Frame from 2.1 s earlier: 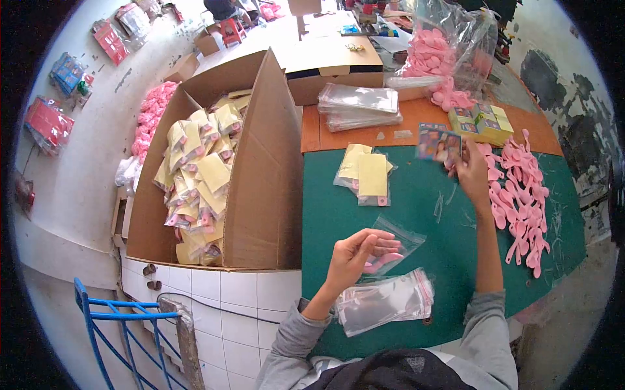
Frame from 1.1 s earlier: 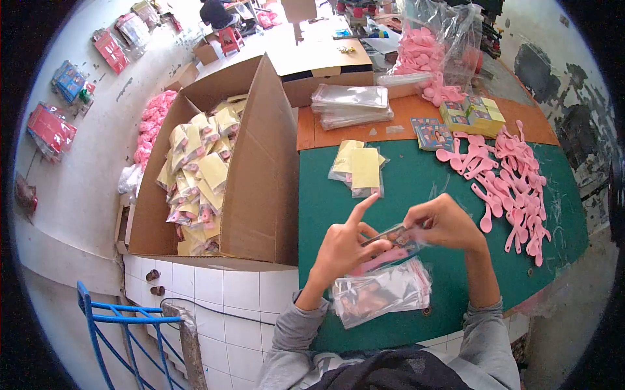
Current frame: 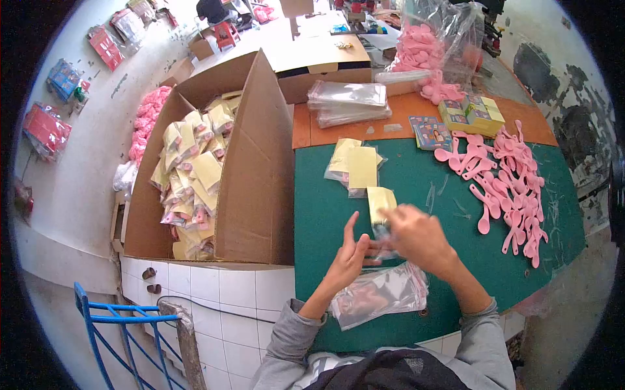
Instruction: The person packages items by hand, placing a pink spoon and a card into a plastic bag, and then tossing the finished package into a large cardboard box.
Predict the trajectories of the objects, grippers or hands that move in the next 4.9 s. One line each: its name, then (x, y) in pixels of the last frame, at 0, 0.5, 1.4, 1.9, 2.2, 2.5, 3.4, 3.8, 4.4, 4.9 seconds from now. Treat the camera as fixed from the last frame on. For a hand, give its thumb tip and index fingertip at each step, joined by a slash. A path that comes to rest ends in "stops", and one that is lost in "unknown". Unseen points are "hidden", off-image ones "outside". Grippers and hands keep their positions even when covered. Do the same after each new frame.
printed card with yellow back: (382, 205) (378, 213) (375, 224) (380, 225) (384, 227) (380, 229) (377, 229) (377, 193) (331, 156) (331, 156)
clear plastic bag: (383, 214) (377, 221) (375, 231) (381, 231) (385, 233) (382, 233) (378, 233) (379, 197) (331, 160) (331, 160)
pink plastic spoon: hidden hidden (383, 245) (391, 241) (399, 244) (398, 245) (392, 248) (396, 213) hidden hidden
pink plastic spoon: (484, 216) (484, 216) (484, 216) (484, 216) (484, 216) (484, 216) (484, 216) (484, 216) (494, 232) (441, 243)
left hand: (364, 235)/(355, 216) (356, 254)/(355, 232) (363, 257)/(371, 244) (368, 258)/(379, 247) (375, 265)/(376, 249) (378, 260)/(375, 254) (370, 255)/(367, 242) (374, 224)/(369, 193) (392, 273)/(390, 263) (390, 271)/(387, 261)
right hand: (389, 239)/(393, 225) (374, 265)/(376, 253) (488, 208)/(487, 202) (401, 257)/(403, 239) (407, 254)/(408, 246) (404, 247)/(406, 247) (398, 245)/(397, 234) (456, 217)/(459, 209) (492, 219)/(495, 215) (449, 230)/(439, 239)

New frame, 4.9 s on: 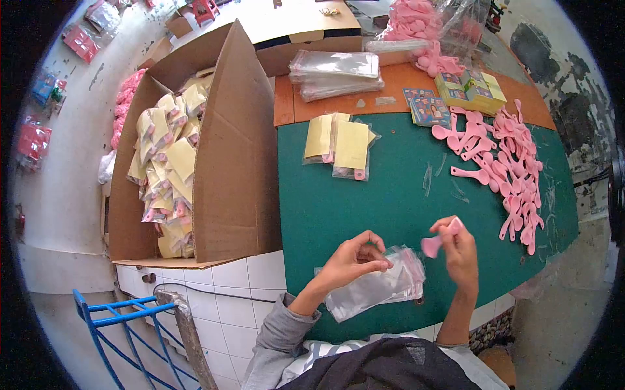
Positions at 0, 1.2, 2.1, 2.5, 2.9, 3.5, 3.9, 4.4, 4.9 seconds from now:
printed card with yellow back: hidden (429, 106) (429, 106) (427, 107) (407, 200) (403, 241) (393, 252) (391, 259) (376, 247)
clear plastic bag: (379, 279) (384, 259) (381, 234) (376, 234) (376, 240) (379, 257) (378, 263) (376, 271) (376, 255)
pink plastic spoon: (441, 237) (410, 252) (363, 263) (358, 260) (360, 260) (357, 269) (366, 264) (360, 281) (373, 262)
left hand: (385, 264)/(381, 252) (392, 248)/(392, 236) (369, 230)/(384, 225) (361, 229)/(379, 228) (368, 227)/(382, 227) (380, 240)/(382, 241) (379, 246)/(382, 245) (385, 250)/(375, 205) (353, 256)/(348, 212)
right hand: (450, 223)/(439, 230) (424, 238)/(431, 225) (431, 146)/(415, 152) (446, 106)/(452, 104) (431, 193)/(428, 180) (420, 225)/(425, 216) (412, 240)/(419, 228) (399, 248)/(398, 241) (402, 245)/(403, 237)

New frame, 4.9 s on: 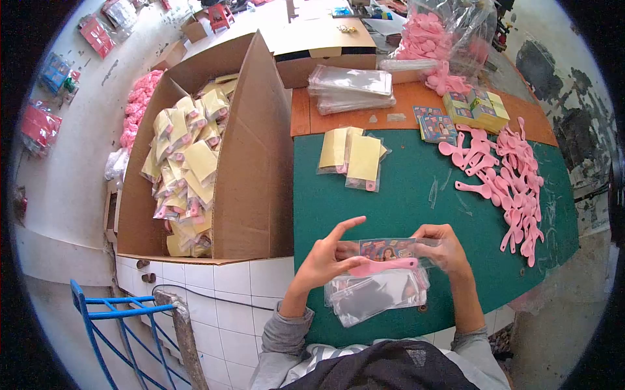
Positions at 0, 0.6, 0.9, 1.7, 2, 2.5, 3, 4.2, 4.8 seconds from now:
printed card with yellow back: (387, 251) (375, 230) (362, 234) (363, 239) (362, 238) (361, 242) (356, 242) (377, 153) (413, 143)
clear plastic bag: (387, 257) (382, 237) (366, 240) (365, 245) (363, 245) (364, 250) (358, 248) (379, 159) (411, 142)
pink plastic spoon: (383, 265) (382, 258) (382, 254) (380, 263) (377, 262) (380, 262) (375, 266) (394, 185) (405, 144)
left hand: (364, 260)/(361, 218) (357, 258)/(350, 231) (361, 290)/(350, 258) (366, 279)/(365, 250) (363, 277)/(373, 263) (352, 286)/(363, 274) (351, 279)/(347, 275) (371, 206)/(367, 174) (393, 268)/(393, 259)
right hand: (409, 251)/(410, 244) (401, 263)/(403, 240) (382, 297)/(381, 284) (386, 310)/(387, 301) (522, 194)/(527, 190) (388, 278)/(389, 270) (380, 272)/(382, 271) (433, 218)/(433, 192) (482, 193)/(483, 185)

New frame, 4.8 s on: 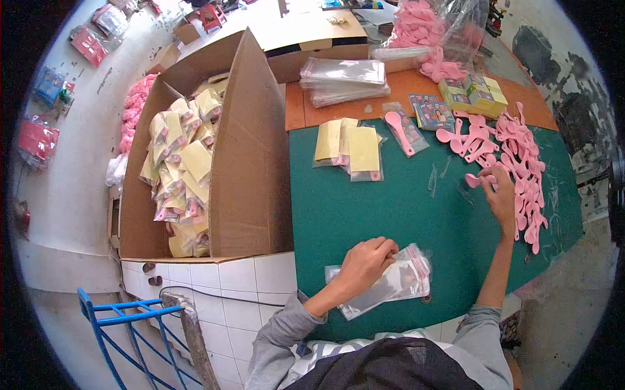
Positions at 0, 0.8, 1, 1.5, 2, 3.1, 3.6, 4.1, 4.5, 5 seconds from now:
printed card with yellow back: (432, 112) (432, 112) (432, 112) (432, 112) (432, 112) (418, 214) (408, 241) (402, 241) (392, 246) (385, 239)
clear plastic bag: (385, 281) (386, 282) (384, 281) (386, 271) (395, 265) (374, 248) (388, 256) (384, 257) (378, 255) (382, 247)
pink plastic spoon: (482, 180) (434, 246) (433, 245) (421, 250) (415, 255) (369, 251) (373, 255) (376, 260) (355, 257) (375, 253)
left hand: (394, 260)/(394, 250) (394, 263)/(393, 258) (391, 264)/(388, 257) (394, 258)/(392, 243) (397, 256)/(400, 260) (374, 232)/(381, 234) (391, 239)/(396, 226) (396, 227)/(391, 226) (399, 235)/(385, 201) (358, 257)/(359, 235)
right hand: (483, 180)/(483, 171) (449, 232)/(456, 222) (446, 234)/(458, 225) (437, 240)/(450, 229) (435, 241)/(436, 232) (445, 199)/(439, 190) (428, 235)/(426, 226) (419, 237)/(423, 227) (397, 243)/(394, 235) (404, 239)/(412, 234)

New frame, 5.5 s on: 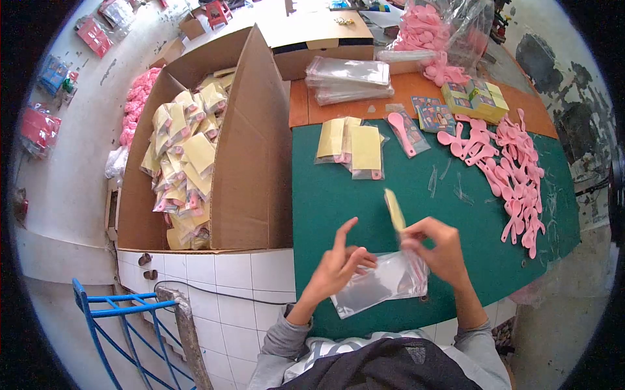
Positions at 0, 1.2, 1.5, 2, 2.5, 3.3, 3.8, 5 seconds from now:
printed card with yellow back: (394, 212) (371, 234) (373, 236) (376, 242) (372, 242) (369, 245) (366, 245) (351, 120)
clear plastic bag: (397, 221) (370, 241) (373, 244) (376, 248) (372, 247) (369, 249) (367, 248) (354, 123)
left hand: (363, 251)/(356, 223) (356, 272)/(372, 248) (362, 275)/(381, 264) (366, 282)/(365, 272) (365, 264)/(364, 260) (366, 271)/(351, 259) (359, 273)/(354, 259) (392, 237)/(394, 212)
right hand: (403, 249)/(407, 238) (485, 235)/(485, 223) (454, 239)/(462, 208) (391, 275)/(395, 268) (392, 260)/(392, 263) (390, 261)/(393, 263) (386, 261)/(388, 249) (490, 166)/(492, 159)

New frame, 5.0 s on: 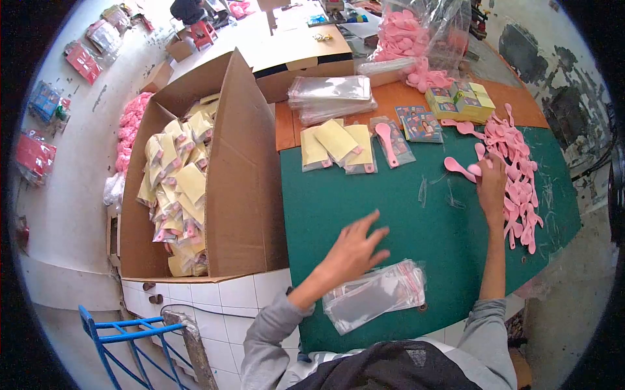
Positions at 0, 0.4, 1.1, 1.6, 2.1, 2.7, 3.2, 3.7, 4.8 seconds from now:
printed card with yellow back: (419, 124) (419, 124) (419, 124) (419, 124) (419, 124) (419, 124) (419, 124) (419, 124) (395, 252)
clear plastic bag: (375, 296) (375, 296) (381, 295) (378, 297) (376, 298) (375, 296) (377, 289) (378, 255) (376, 264)
pink plastic spoon: hidden (405, 193) (553, 165) (414, 274) (410, 265) (412, 262) (396, 276) (370, 272) (363, 274)
left hand: (384, 252)/(384, 227) (390, 293)/(390, 269) (376, 289)/(377, 279) (372, 285)/(369, 278) (373, 288)/(369, 268) (383, 286)/(382, 262) (386, 277)/(389, 255) (371, 244)/(389, 248) (367, 251)/(377, 244)
right hand: (479, 169)/(481, 162) (415, 194)/(413, 178) (545, 163)/(536, 162) (428, 275)/(424, 265) (425, 253)/(427, 240) (429, 248)/(433, 230) (412, 257)/(426, 246) (439, 251)/(414, 231) (411, 247)/(402, 236)

